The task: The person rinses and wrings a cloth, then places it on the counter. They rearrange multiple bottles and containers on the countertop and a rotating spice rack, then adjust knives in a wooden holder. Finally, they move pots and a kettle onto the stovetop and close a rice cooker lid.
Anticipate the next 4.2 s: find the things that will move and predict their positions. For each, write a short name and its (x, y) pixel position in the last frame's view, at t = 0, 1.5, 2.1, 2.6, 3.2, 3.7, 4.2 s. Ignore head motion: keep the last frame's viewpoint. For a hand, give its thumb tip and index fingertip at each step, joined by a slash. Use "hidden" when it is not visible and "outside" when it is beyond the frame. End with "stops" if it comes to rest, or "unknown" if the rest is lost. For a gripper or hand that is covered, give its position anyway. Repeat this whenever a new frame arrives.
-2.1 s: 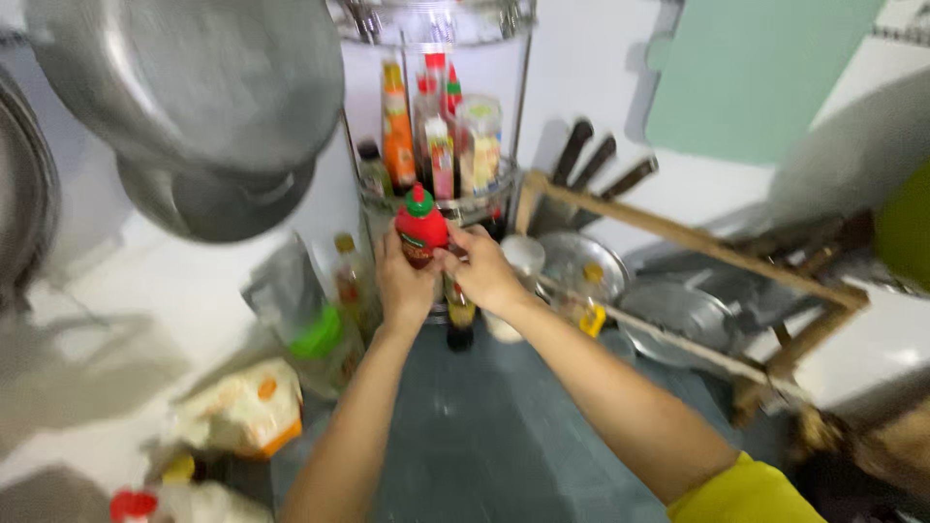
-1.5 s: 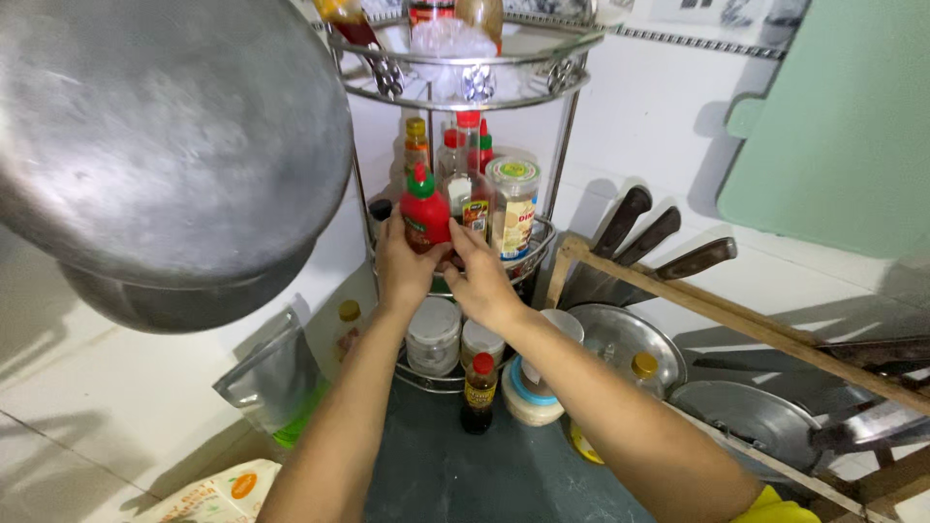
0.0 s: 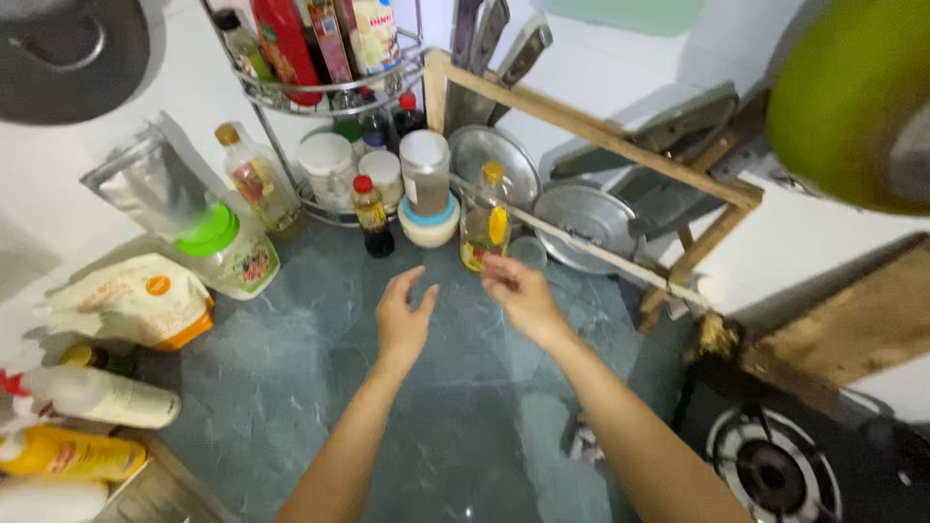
soy sauce bottle with red cap and yellow label: (372, 218) (343, 17) (354, 24) (356, 11) (346, 42) stops
clear jar with silver-white lid: (424, 171) (424, 171) (424, 171) (424, 171) (424, 171) (424, 171) (386, 170)
left hand: (433, 290)/(418, 269) (370, 40)/outside (375, 114)/(358, 86) (384, 117)/(353, 63) (389, 169)/(369, 121) (419, 252)/(381, 222) (421, 212)/(379, 186)
right hand: (488, 282)/(484, 259) (366, 74)/(376, 18) (355, 57)/outside (355, 50)/(385, 25) (421, 160)/(444, 130) (432, 245)/(464, 213) (422, 225)/(433, 180)

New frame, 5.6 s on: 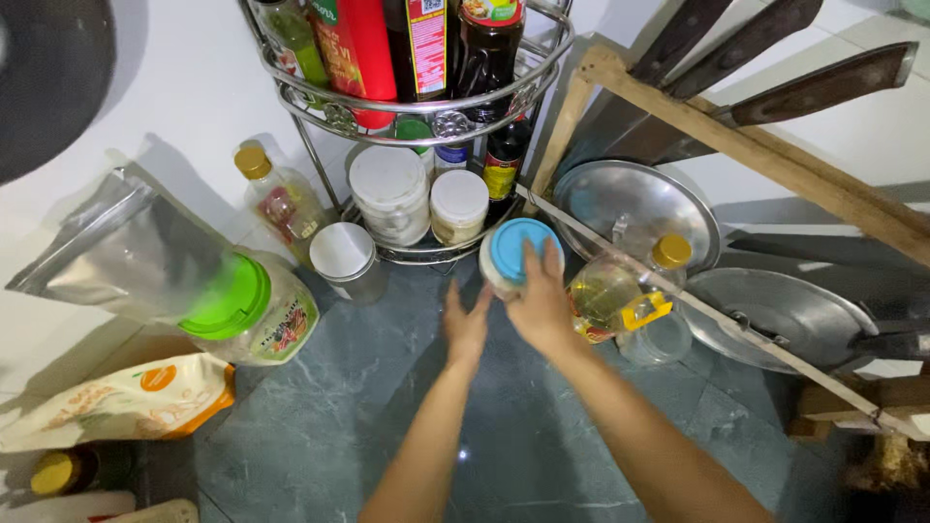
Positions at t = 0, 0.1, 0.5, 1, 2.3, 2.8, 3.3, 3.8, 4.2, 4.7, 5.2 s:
round jar with blue lid: (522, 257) (517, 253) (489, 278) (409, 290) (415, 303) stops
small clear plastic container: (657, 337) (657, 337) (657, 337) (657, 337) (645, 384) (406, 372) (319, 335) (335, 331) stops
cooking oil bottle with yellow handle: (625, 291) (625, 291) (625, 291) (625, 291) (625, 291) (625, 291) (625, 291) (625, 291) (627, 294) (518, 265) (511, 267)
left hand: (487, 287)/(454, 278) (507, 276)/(467, 265) (500, 300)/(451, 278) (425, 309)/(366, 300) (619, 391)/(600, 366) (393, 378)/(364, 361) (334, 338)/(305, 329) (439, 364)/(436, 356) (603, 309)/(564, 269) (503, 284)/(459, 255) (487, 309)/(473, 289)
right hand: (507, 292)/(533, 242) (513, 280)/(545, 231) (501, 309)/(532, 259) (425, 322)/(451, 260) (630, 408)/(644, 366) (433, 406)/(434, 338) (351, 379)/(362, 318) (510, 353)/(520, 332) (619, 305)/(629, 295) (515, 287)/(515, 284) (497, 327)/(517, 278)

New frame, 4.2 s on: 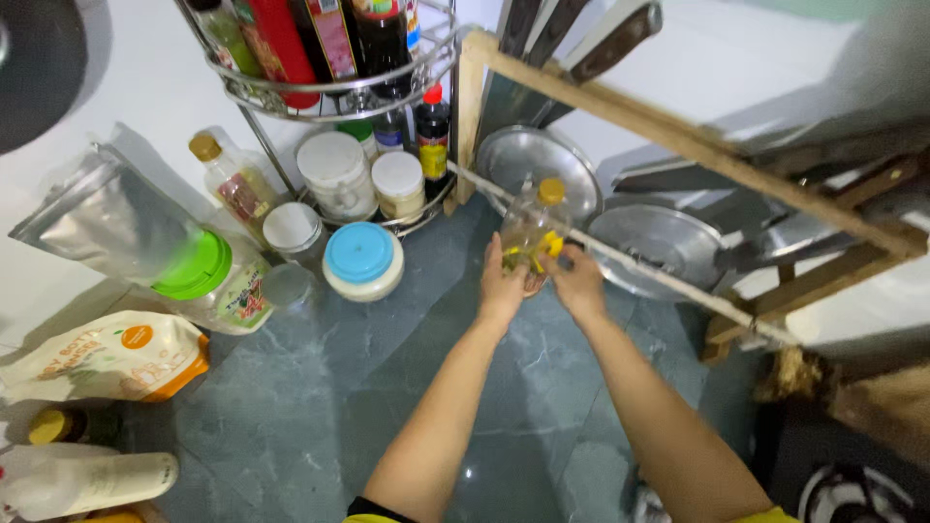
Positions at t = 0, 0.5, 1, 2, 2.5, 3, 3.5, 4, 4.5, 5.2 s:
cooking oil bottle with yellow handle: (533, 237) (440, 221) (431, 221) stops
knife with worn gray-brown wooden handle: hidden hidden hidden (829, 167) (829, 167) (859, 141) (738, 78) (690, 62) (696, 76) (696, 76)
small black-handled knife: hidden hidden hidden (804, 194) (808, 186) (812, 178) (818, 167) (836, 152) (742, 111) (735, 117)
left hand: (527, 260)/(494, 231) (440, 246)/(401, 224) (427, 268)/(417, 256) (428, 273)/(410, 237) (593, 285)/(590, 264) (773, 186)/(778, 127) (681, 125)/(678, 91) (652, 110)/(635, 80) (604, 133)/(594, 102) (566, 164)/(559, 147)
right hand: (543, 258)/(554, 250) (451, 248)/(454, 248) (437, 284)/(453, 241) (421, 277)/(445, 240) (613, 307)/(625, 264) (815, 248)/(833, 204) (792, 187)/(900, 131) (819, 133)/(811, 154) (732, 92)/(716, 115) (737, 97)/(715, 123)

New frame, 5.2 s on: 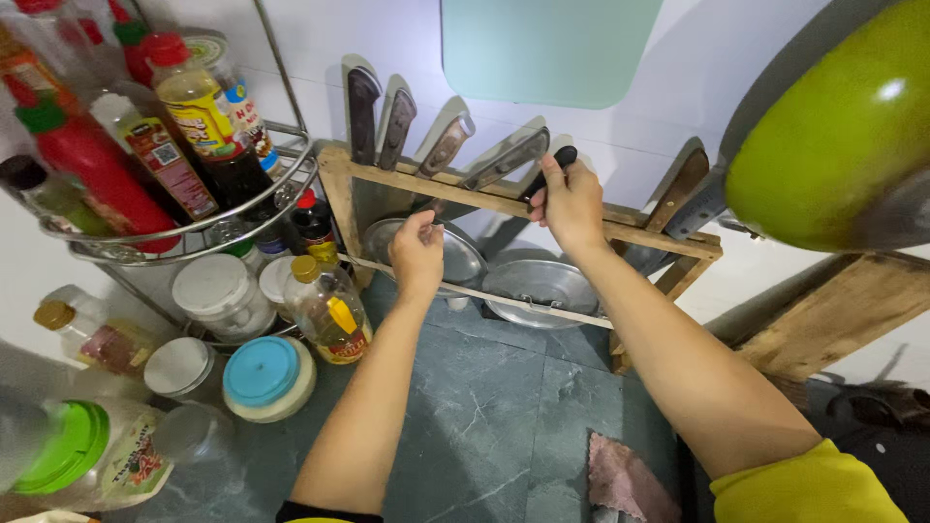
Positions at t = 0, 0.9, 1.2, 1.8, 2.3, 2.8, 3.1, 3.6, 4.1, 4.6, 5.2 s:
small black-handled knife: (549, 171) (499, 170) stops
knife with light brown wooden handle: (677, 189) (675, 189) (673, 192) (563, 165) (524, 142) (514, 154) stops
knife with blue-gray handle: (697, 208) (697, 208) (697, 208) (697, 208) (697, 208) (697, 208) (680, 221) (691, 221) (634, 170) (552, 151) (534, 141)
left hand: (441, 228)/(431, 215) (623, 226)/(618, 197) (649, 226)/(651, 195) (541, 196)/(550, 169) (504, 178)/(510, 150) (574, 240)/(572, 213) (649, 241)/(647, 213) (661, 237)/(672, 214) (580, 215)/(594, 182) (521, 210)/(511, 165) (509, 217)/(502, 181)
right hand: (548, 155)/(542, 175) (641, 246)/(667, 213) (642, 255)/(653, 206) (552, 230)/(560, 184) (523, 214)/(518, 167) (641, 249)/(657, 225) (663, 259)/(685, 231) (656, 246)/(673, 228) (588, 213)/(602, 194) (524, 186)/(538, 177) (519, 187)/(528, 182)

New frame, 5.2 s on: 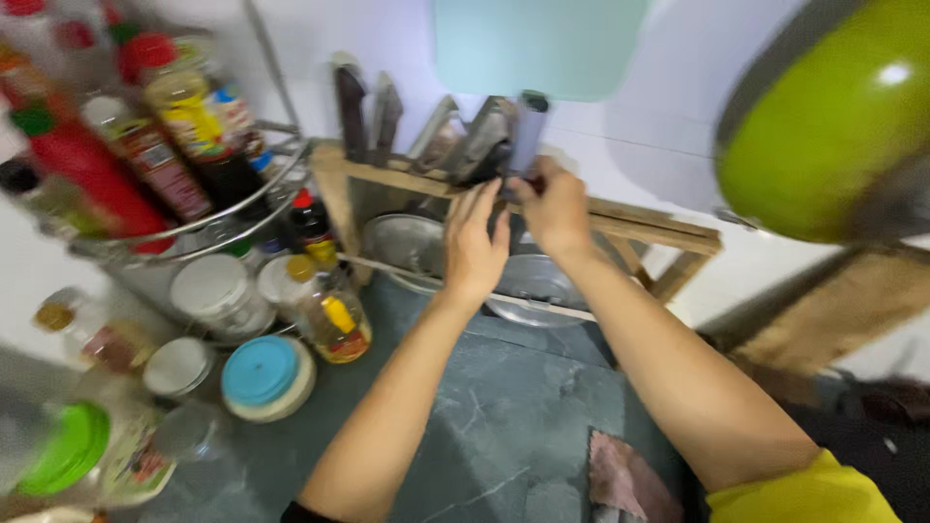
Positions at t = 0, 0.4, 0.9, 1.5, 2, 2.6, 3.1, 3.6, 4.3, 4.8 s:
dull pink and gray cloth: (629, 475) (629, 475) (629, 475) (629, 475) (629, 475) (629, 475) (629, 475) (593, 459) (629, 478) outside
left hand: (503, 213)/(495, 177) (589, 262)/(591, 223) (602, 253)/(605, 220) (510, 319)/(496, 302) (401, 266)/(396, 259) (428, 284)/(399, 278) (449, 304)/(423, 290) (577, 503)/(565, 475) outside/(620, 505) outside/(584, 518)
right hand: (514, 183)/(523, 177) (645, 253)/(666, 229) (670, 267)/(680, 271) (615, 326)/(614, 337) (618, 313)/(609, 313) (610, 318)/(604, 323) (604, 321)/(598, 321) (584, 503)/(590, 448) (654, 502)/(629, 489) outside/(737, 500)

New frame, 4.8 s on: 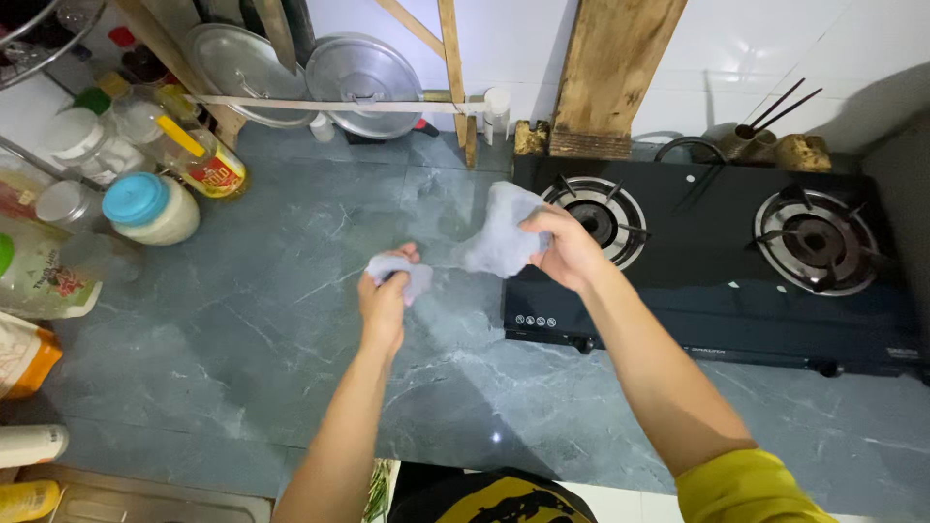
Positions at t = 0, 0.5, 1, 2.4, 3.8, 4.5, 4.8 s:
dull pink and gray cloth: (503, 232) (490, 269) (477, 292) (471, 238) stops
bright pink and lavender cloth: (398, 273) (415, 266) (419, 300) (464, 249) (444, 299) (457, 282) (485, 217)
left hand: (410, 274)/(408, 261) (443, 247)/(426, 234) (449, 287)/(436, 250) (465, 250)/(475, 238) (429, 298)/(413, 256) (456, 283)/(458, 279) (468, 254)/(472, 242)
right hand: (527, 223)/(507, 209) (493, 270)/(493, 204) (490, 292)/(498, 238) (483, 262)/(488, 249) (493, 279)/(483, 258) (493, 295)/(488, 287) (500, 264)/(503, 259)

